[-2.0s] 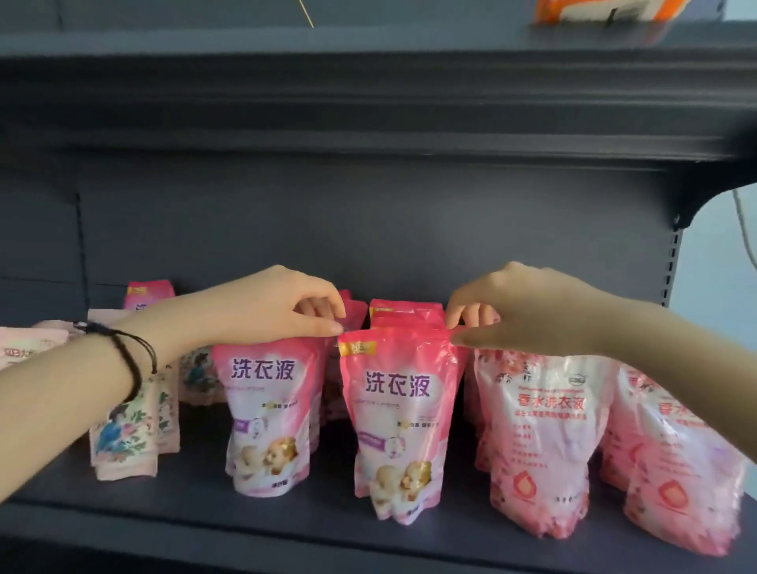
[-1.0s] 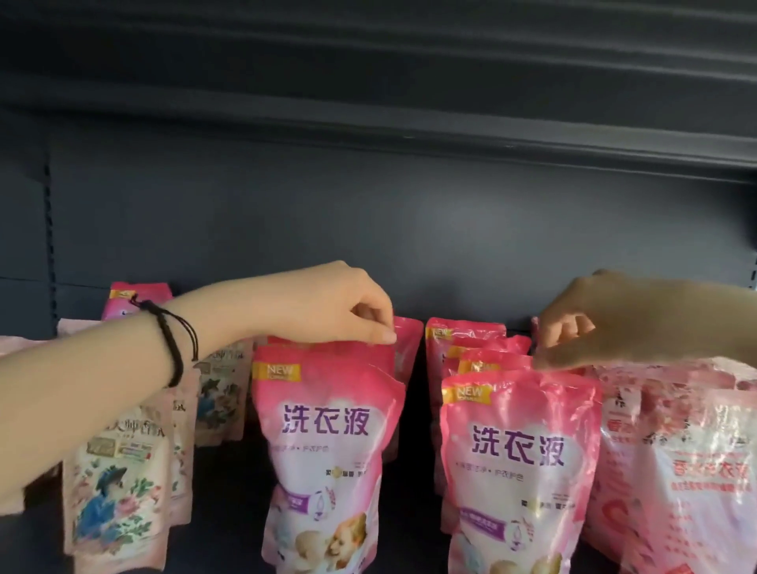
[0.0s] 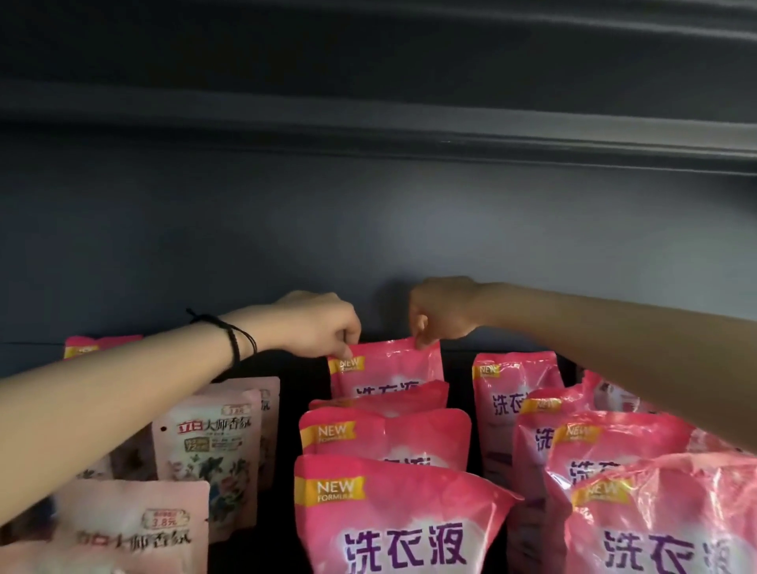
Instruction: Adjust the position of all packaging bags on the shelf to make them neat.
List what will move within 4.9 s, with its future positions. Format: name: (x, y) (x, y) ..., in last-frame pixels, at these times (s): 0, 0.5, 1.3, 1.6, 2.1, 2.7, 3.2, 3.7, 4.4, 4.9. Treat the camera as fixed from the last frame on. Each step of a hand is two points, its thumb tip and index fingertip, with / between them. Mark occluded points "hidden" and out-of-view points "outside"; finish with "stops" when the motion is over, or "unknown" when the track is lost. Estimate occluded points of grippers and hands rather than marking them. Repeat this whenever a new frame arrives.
pink baby-print detergent pouch: (386, 376) (373, 375) (364, 352) stops
pink baby-print detergent pouch: (101, 349) (101, 349) (101, 349) (101, 349) (101, 349) (101, 349) (141, 378) (68, 342) outside hidden
left hand: (354, 356)/(347, 354) (342, 337)/(338, 337) (271, 341)/(273, 341) (40, 382)/(72, 382) outside outside (82, 369)/(93, 350) outside outside unknown
right hand: (413, 347)/(413, 340) (404, 342)/(404, 336) (374, 340)/(381, 339) (223, 358)/(244, 351) outside outside/(41, 372) (141, 345)/(160, 344) (72, 270)/(69, 275) outside unknown

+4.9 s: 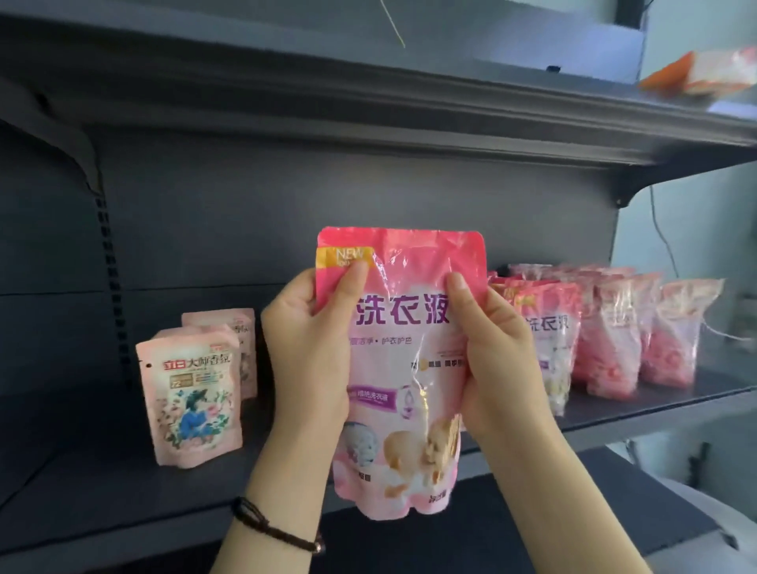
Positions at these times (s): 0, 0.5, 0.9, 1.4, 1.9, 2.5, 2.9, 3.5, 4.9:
pink baby-print detergent pouch: (400, 369) (493, 346) (540, 348) (549, 350) (514, 343) (518, 346) (513, 346) (522, 357) (522, 357)
left hand: (363, 261)/(365, 285) (478, 275)/(480, 279) (537, 288)/(537, 291) (553, 296)/(557, 296) (514, 293)/(517, 297) (533, 319)/(518, 315) (545, 371)/(515, 331) (510, 405)/(488, 399) (292, 374)/(299, 371)
right hand: (444, 280)/(425, 287) (540, 287)/(525, 291) (582, 296)/(570, 303) (592, 299)/(590, 320) (556, 297)/(545, 306) (560, 317)/(563, 314) (547, 390)/(565, 328) (555, 372)/(555, 360) (363, 362)/(356, 370)

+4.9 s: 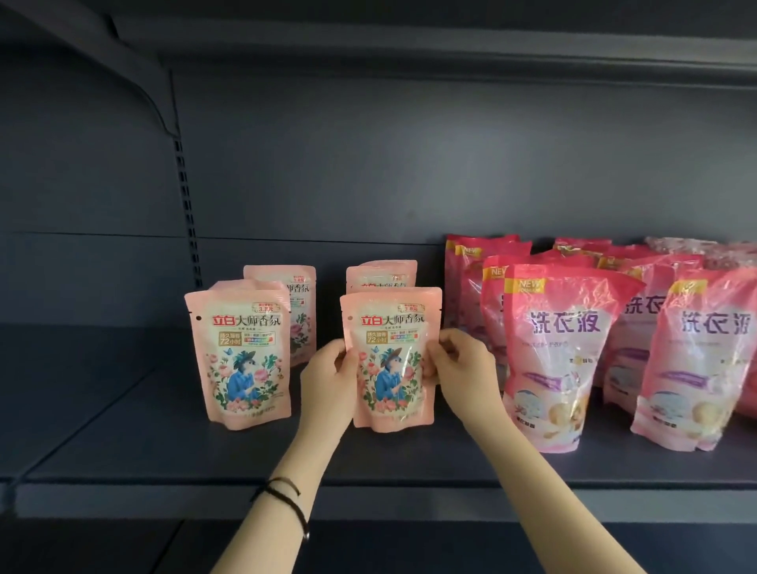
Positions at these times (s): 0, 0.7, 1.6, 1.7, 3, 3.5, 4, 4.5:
peach floral detergent pouch: (392, 359) (386, 335) (391, 341) (388, 334) stops
pair of peach floral detergent pouches: (242, 355) (242, 355) (242, 355) (242, 355) (238, 348) (350, 352) (392, 368) (399, 299)
left hand: (351, 347)/(359, 345) (352, 326)/(348, 313) (325, 318)/(328, 312) (314, 312)/(311, 319) (214, 315)/(223, 319) (318, 314)/(325, 318) (353, 334)/(361, 327) (250, 308)/(258, 291)
right hand: (436, 345)/(426, 354) (415, 333)/(407, 321) (414, 299)/(415, 271) (405, 302)/(403, 279) (291, 314)/(284, 318) (401, 314)/(397, 319) (432, 328)/(427, 312) (328, 281)/(318, 263)

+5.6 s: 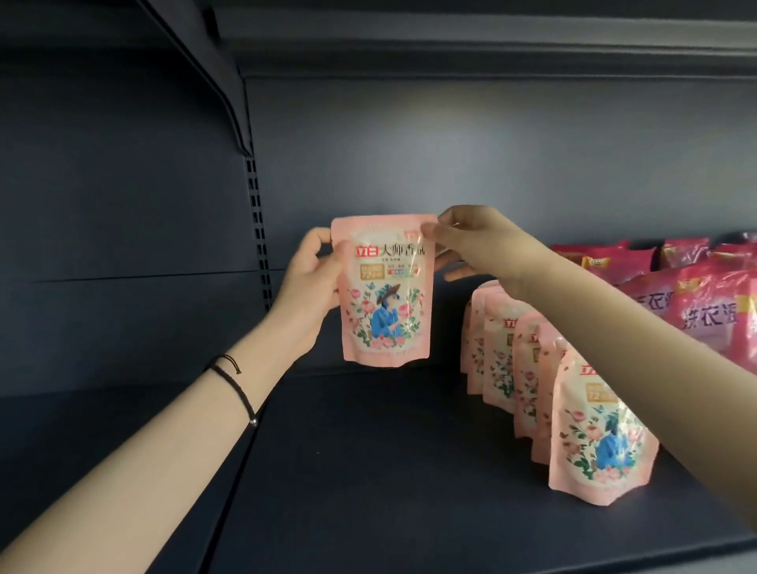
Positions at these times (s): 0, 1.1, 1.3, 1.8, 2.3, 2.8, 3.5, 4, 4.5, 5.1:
peach floral detergent pouch: (386, 290) (670, 431) (665, 440) (637, 434) (585, 402) stops
peach floral detergent pouch: (511, 282) (511, 282) (511, 282) (511, 282) (511, 282) (511, 282) (511, 282) (511, 282) (495, 284) (471, 284)
left hand: (347, 244)/(354, 246) (625, 368)/(616, 364) (625, 381)/(622, 379) (620, 401)/(595, 387) (561, 374)/(539, 365) (557, 379)/(537, 368) (555, 312)/(544, 300) (479, 275)/(479, 270) (467, 278)/(468, 282) (456, 275)/(458, 277)
right hand: (424, 226)/(428, 242) (694, 355)/(680, 371) (691, 365)/(672, 372) (706, 408)/(634, 367) (620, 379)/(604, 362) (622, 383)/(591, 367) (716, 331)/(679, 285) (569, 264)/(548, 258) (513, 276)/(509, 277) (494, 273)/(495, 276)

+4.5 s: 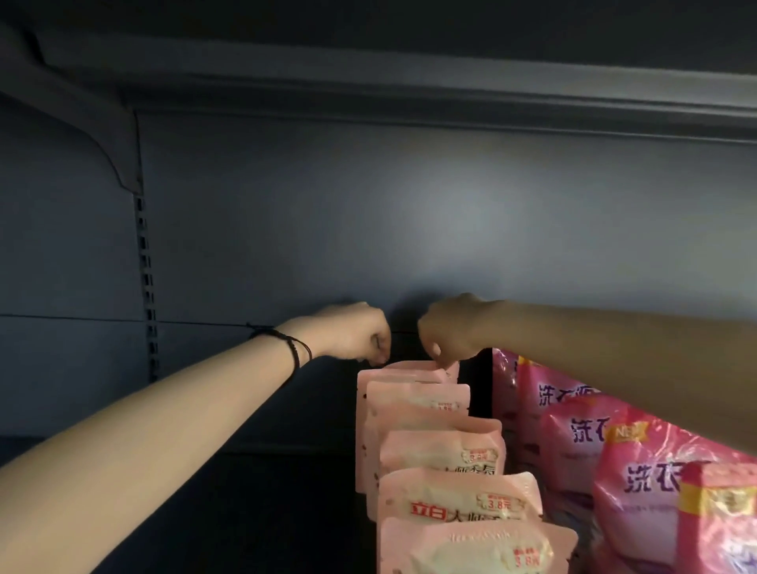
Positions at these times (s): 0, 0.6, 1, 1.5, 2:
peach floral detergent pouch: (420, 368) (397, 362) (401, 365) (408, 360) (408, 360)
left hand: (382, 358)/(384, 362) (375, 350)/(381, 352) (383, 363)/(381, 362) (378, 377)/(376, 380) (375, 373)/(383, 379)
right hand: (440, 362)/(440, 360) (420, 353)/(426, 355) (440, 356)/(437, 365) (447, 379)/(461, 377) (466, 361)/(460, 353)

